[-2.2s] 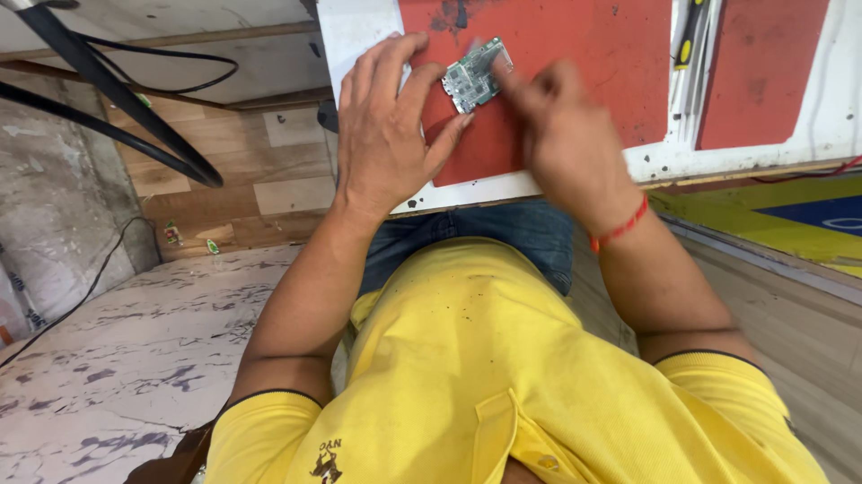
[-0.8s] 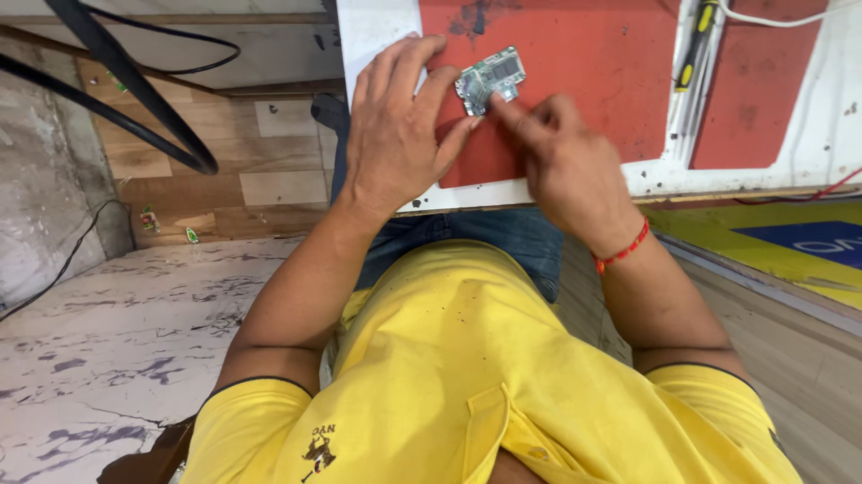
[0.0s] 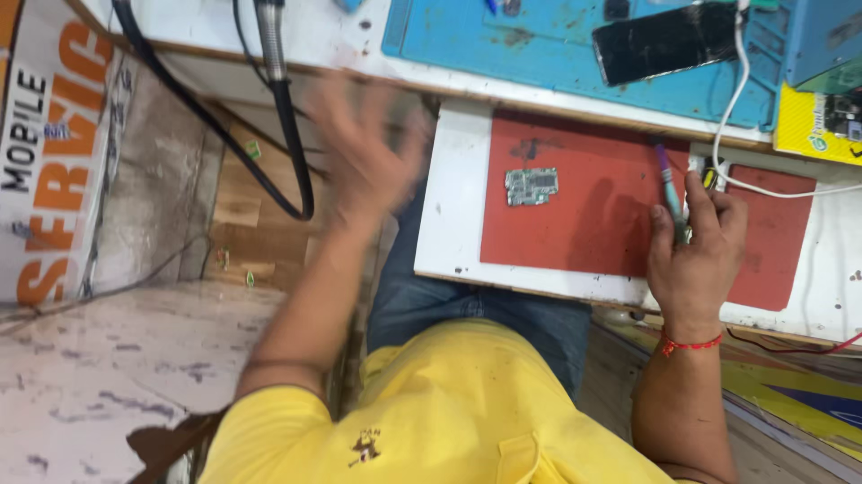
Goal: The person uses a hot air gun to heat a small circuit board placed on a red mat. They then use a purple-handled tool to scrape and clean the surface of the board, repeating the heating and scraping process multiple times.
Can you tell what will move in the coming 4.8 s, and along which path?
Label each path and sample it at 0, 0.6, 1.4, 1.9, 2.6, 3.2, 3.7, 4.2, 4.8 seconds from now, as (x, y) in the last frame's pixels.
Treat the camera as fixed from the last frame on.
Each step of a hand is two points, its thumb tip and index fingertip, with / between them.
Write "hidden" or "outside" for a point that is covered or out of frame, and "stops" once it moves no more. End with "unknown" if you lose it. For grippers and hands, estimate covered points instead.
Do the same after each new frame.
black hot air gun with hose: (268, 13) outside (425, 228) (397, 195) (408, 201) (410, 207) (403, 200) (388, 199) (369, 195)
purple and teal toothbrush: (671, 192) (684, 192) (679, 220) stops
left hand: (421, 119)/(387, 70) outside (470, 263)/(477, 200) (434, 190)/(441, 177) (448, 197)/(456, 184) (460, 187)/(460, 172) (461, 186)/(465, 175) (449, 185)/(449, 168) (430, 178)/(426, 159)
right hand: (659, 210)/(688, 180) (626, 232)/(656, 203) (459, 253)/(477, 211) (544, 205)/(546, 168) (536, 211)/(535, 176) (546, 208)/(540, 184) (538, 202)/(532, 178) (531, 193)/(527, 166) (508, 187)/(500, 160)

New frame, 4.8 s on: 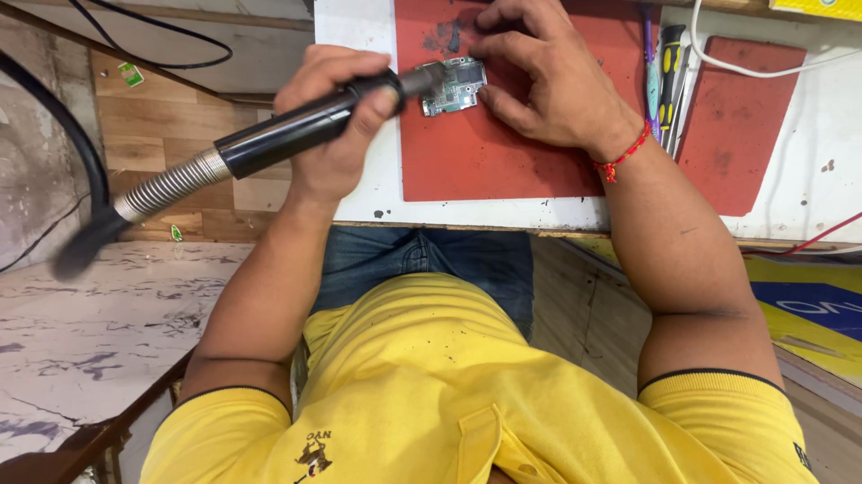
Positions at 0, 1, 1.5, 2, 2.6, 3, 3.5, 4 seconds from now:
black hot air gun with hose: (303, 126) (167, 29) outside (132, 34) (143, 34) (131, 26) (154, 39) (155, 39)
left hand: (388, 90)/(378, 62) (253, 5)/outside outside outside (215, 29)/(215, 2) (202, 20)/outside (250, 29)/(253, 7) (252, 27)/(255, 2)
right hand: (489, 92)/(479, 55) (376, 27)/outside outside (332, 11)/outside (348, 26)/outside (352, 25)/outside unknown

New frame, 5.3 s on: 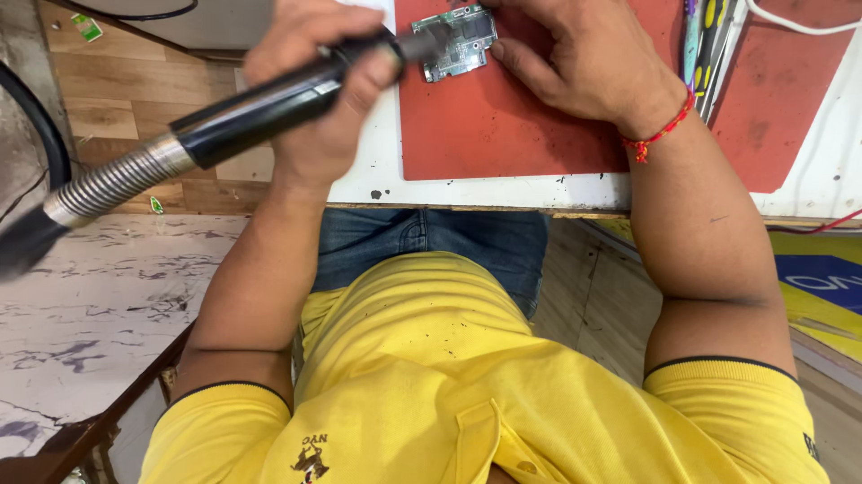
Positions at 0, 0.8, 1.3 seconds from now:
black hot air gun with hose: (276, 105) (276, 92) (295, 106)
left hand: (397, 73)/(378, 35) (382, 48)/(362, 12) (393, 89)/(380, 40)

